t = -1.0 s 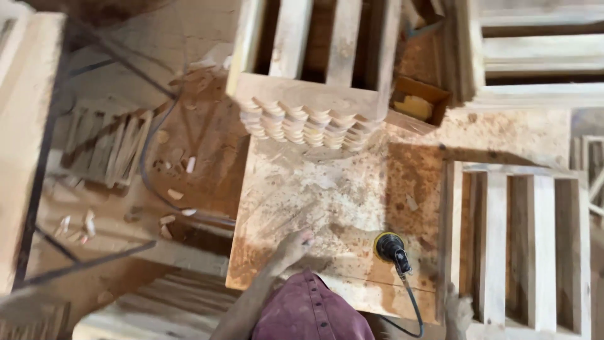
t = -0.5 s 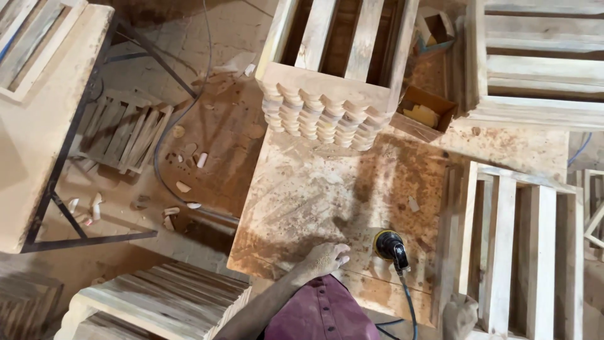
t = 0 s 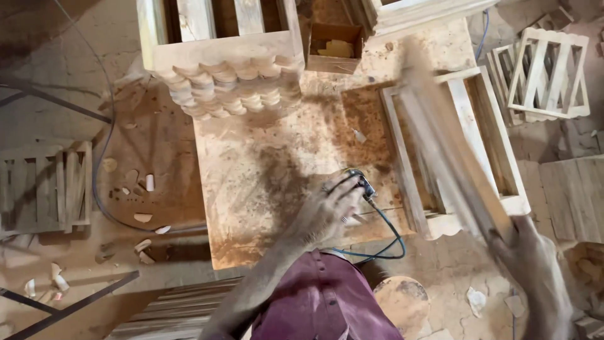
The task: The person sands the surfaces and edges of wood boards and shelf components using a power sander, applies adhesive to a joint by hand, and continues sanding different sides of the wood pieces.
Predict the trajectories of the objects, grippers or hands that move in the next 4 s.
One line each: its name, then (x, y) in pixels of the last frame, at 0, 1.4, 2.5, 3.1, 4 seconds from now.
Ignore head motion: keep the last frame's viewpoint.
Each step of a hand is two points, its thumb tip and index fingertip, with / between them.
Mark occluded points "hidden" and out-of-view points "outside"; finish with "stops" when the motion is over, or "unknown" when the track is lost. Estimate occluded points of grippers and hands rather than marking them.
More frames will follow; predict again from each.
slatted wooden shelf panel: (455, 151) (272, 187) (278, 161) (278, 169) (278, 166)
black and yellow power sander: (355, 183) (383, 186) (322, 115) (319, 116) (334, 153)
left hand: (358, 210)/(360, 191) (297, 247)/(295, 240) (287, 163)/(273, 151) (286, 163)/(274, 155) (288, 157)/(275, 149)
right hand: (487, 230)/(507, 216) (387, 209)/(406, 197) (329, 135)/(331, 132) (327, 136)/(328, 133) (342, 175)/(343, 172)

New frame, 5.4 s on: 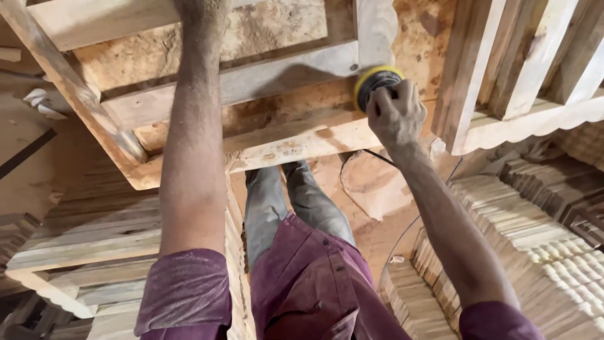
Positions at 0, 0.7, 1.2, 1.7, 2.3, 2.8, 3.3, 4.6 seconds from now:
slatted wooden shelf panel: hidden hidden (196, 42) (219, 61) (260, 37) (249, 34) (240, 30) outside
black and yellow power sander: (379, 89) (390, 61) (376, 103) outside outside outside outside (167, 95)
right hand: (373, 97)/(376, 100) (390, 55)/(401, 54) (373, 104)/(379, 100) outside outside outside outside (176, 99)/(158, 98)

